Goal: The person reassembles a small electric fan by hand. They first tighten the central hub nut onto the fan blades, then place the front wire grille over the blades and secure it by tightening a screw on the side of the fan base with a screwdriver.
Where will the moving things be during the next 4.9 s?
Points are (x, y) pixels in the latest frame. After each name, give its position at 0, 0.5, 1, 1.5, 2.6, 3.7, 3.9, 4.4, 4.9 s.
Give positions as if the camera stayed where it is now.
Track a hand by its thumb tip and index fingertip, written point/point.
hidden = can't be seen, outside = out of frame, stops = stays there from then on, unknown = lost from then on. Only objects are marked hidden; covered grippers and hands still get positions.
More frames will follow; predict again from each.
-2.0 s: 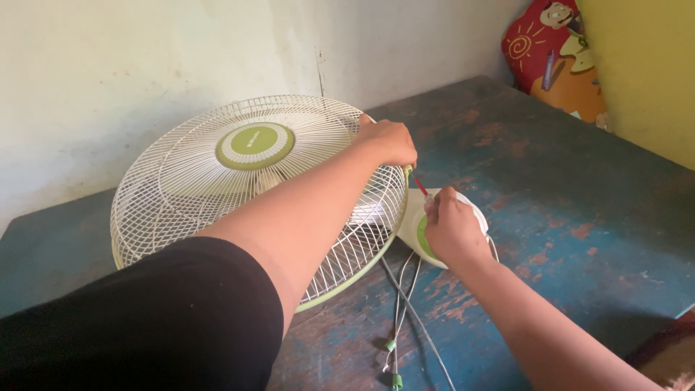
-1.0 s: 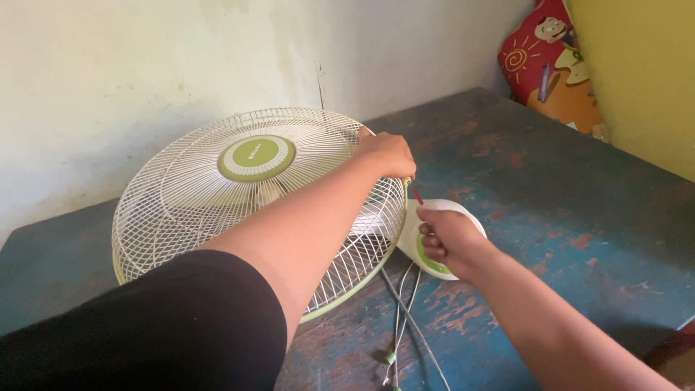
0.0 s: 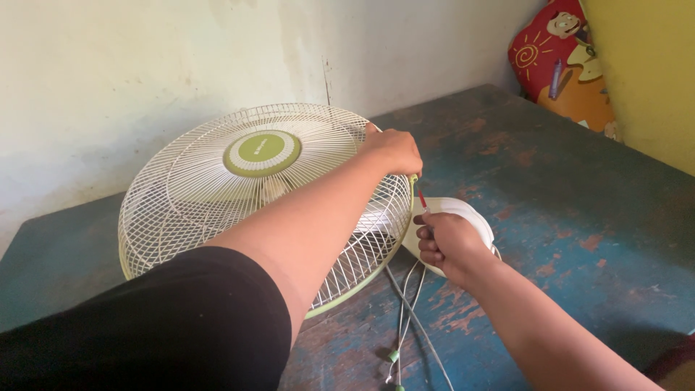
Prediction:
red and clear screwdriver: (426, 211) (425, 208) (422, 206) (420, 205) (428, 208) (434, 222) (433, 221) (427, 205) (422, 189)
left hand: (410, 172)/(416, 176) (410, 172)/(415, 174) (409, 172)/(415, 173) (409, 171)/(415, 174) (412, 174)/(416, 176) (400, 170)/(409, 170) (387, 187)/(391, 176) (349, 299)/(324, 222) (361, 291)/(336, 236)
right hand: (427, 216)/(419, 222) (419, 217)/(419, 218) (416, 214)/(414, 217) (412, 213)/(413, 217) (429, 202)/(428, 211) (434, 218)/(421, 224) (423, 210)/(420, 222) (384, 183)/(401, 210) (379, 187)/(400, 199)

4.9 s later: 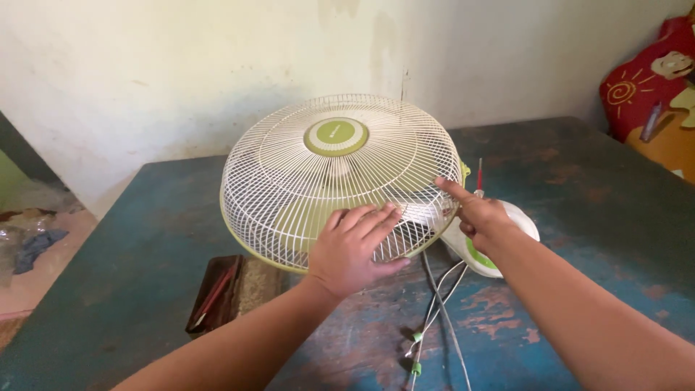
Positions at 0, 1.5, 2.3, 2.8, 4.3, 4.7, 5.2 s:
red and clear screwdriver: (479, 192) (465, 262) (368, 268) (262, 263) (223, 299) (223, 299) hidden
hinged metal tool tin: (235, 292) (235, 292) (235, 292) (235, 292) (240, 305) (220, 304) (214, 305)
left hand: (406, 264)/(395, 212) (310, 311)/(320, 290) (204, 301)/(208, 278) (177, 282)/(179, 265) (207, 309)/(211, 295) (211, 306)/(219, 295) (204, 291)/(217, 295)
right hand: (439, 182)/(456, 199) (470, 258)/(453, 249) (360, 275)/(373, 256) (250, 267)/(268, 258) (273, 306)/(283, 296) (209, 298)/(230, 287) (198, 312)/(244, 284)

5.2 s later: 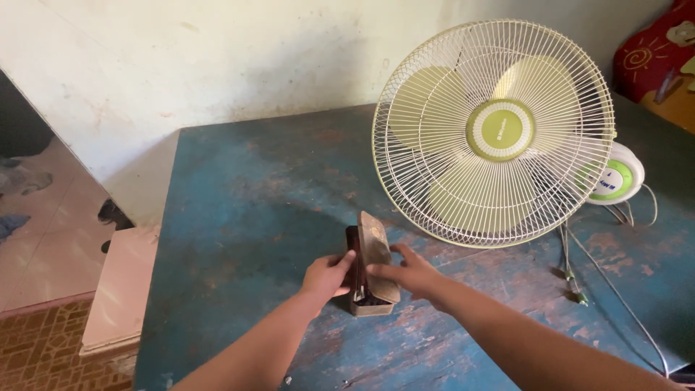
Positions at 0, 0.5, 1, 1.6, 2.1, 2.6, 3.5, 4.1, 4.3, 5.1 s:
hinged metal tool tin: (370, 269) (375, 266) (375, 265) (375, 267) (380, 269) (382, 287) stops
left hand: (355, 257)/(354, 261) (361, 281)/(361, 265) (352, 270)/(363, 266) (362, 273)/(354, 262) (369, 270)/(351, 255) (386, 239)/(368, 217) (526, 238)/(507, 177) outside outside (694, 206)/outside
right hand: (373, 276)/(392, 246) (373, 271)/(387, 244) (357, 295)/(378, 256) (367, 300)/(393, 251) (388, 290)/(411, 253) (454, 264)/(474, 233) (691, 260)/(689, 203) outside outside outside

